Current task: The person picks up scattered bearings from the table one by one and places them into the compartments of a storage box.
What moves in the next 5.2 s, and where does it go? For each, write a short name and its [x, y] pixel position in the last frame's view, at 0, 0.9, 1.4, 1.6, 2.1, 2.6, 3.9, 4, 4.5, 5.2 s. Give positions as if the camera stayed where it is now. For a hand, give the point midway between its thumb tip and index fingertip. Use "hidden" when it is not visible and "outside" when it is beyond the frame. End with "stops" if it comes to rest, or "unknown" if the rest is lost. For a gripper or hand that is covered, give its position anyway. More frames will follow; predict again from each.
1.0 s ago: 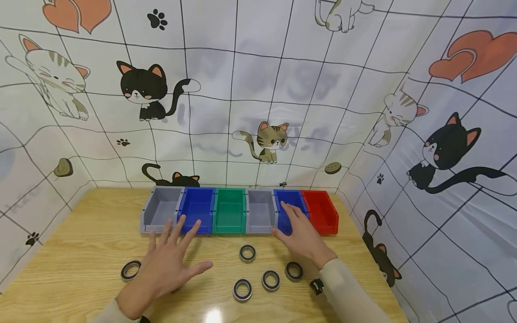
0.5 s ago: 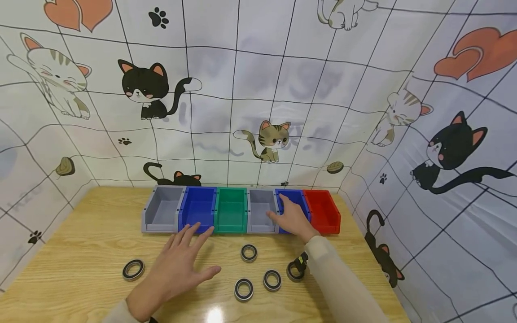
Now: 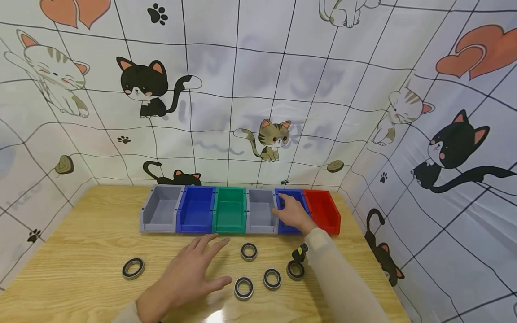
multicolored six-compartment storage box: [242, 211] [238, 222] stops
black and silver bearing: [244, 288] [244, 288] [245, 289] [244, 289] [232, 277] [205, 248] [158, 225] [159, 225] [163, 223] [163, 224]
left hand: [233, 259] [253, 295] [253, 297] [252, 296] [243, 282] [215, 250] [165, 224] stops
right hand: [279, 202] [277, 211] stops

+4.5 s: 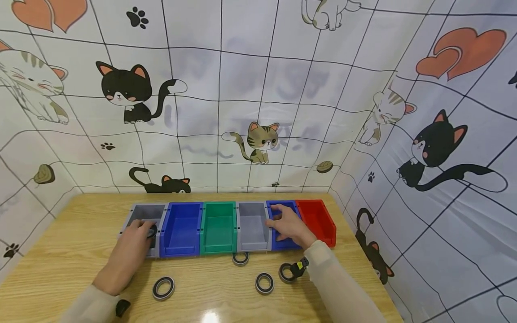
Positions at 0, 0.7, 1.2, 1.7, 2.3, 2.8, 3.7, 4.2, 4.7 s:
black and silver bearing: [120, 280] [120, 280] [120, 280] [120, 280] [120, 279] [120, 278] [139, 259] [162, 242] [183, 230]
left hand: [155, 229] [154, 230] [144, 249] [132, 272] [132, 280] [132, 279] [151, 258] [174, 241] [192, 231]

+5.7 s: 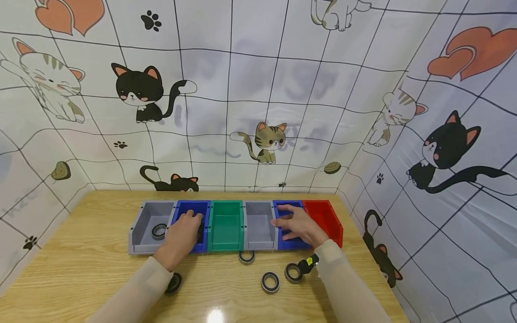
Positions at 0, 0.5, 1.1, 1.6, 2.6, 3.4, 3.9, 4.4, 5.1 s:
black and silver bearing: [173, 283] [173, 283] [173, 283] [172, 282] [172, 282] [172, 282] [177, 280] [188, 270] [201, 258]
left hand: [202, 225] [199, 236] [185, 268] [186, 282] [186, 286] [185, 286] [190, 284] [201, 274] [214, 261]

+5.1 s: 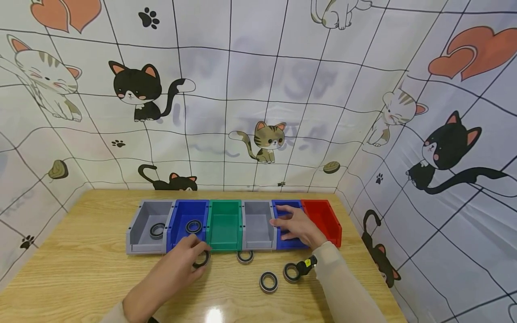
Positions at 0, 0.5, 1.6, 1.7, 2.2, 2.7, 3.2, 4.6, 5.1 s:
black and silver bearing: [200, 258] [210, 248] [225, 232] [226, 231] stops
left hand: [212, 261] [220, 250] [235, 232] [235, 231] [236, 229] [236, 227] [236, 227] [236, 223] [222, 212]

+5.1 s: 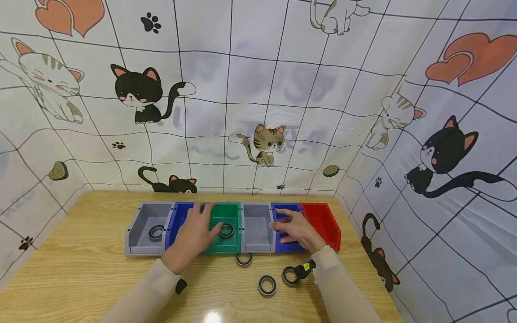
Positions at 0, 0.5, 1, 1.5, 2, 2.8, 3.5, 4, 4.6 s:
left hand: [221, 214] [212, 217] stops
right hand: [276, 218] [276, 217] [276, 217] [275, 218] [277, 223] [251, 258] [247, 275] [242, 269] [241, 274]

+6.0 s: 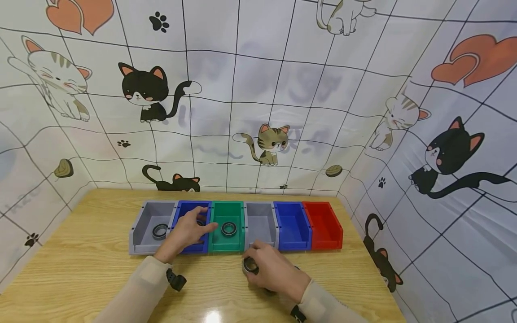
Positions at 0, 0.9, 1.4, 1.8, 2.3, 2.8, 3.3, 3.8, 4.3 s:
black and silver bearing: [251, 264] [258, 247] [260, 236] [258, 230] stops
right hand: [248, 268] [255, 251] [258, 240] [256, 232] [255, 229] [255, 229] [256, 230] [262, 245] [265, 270]

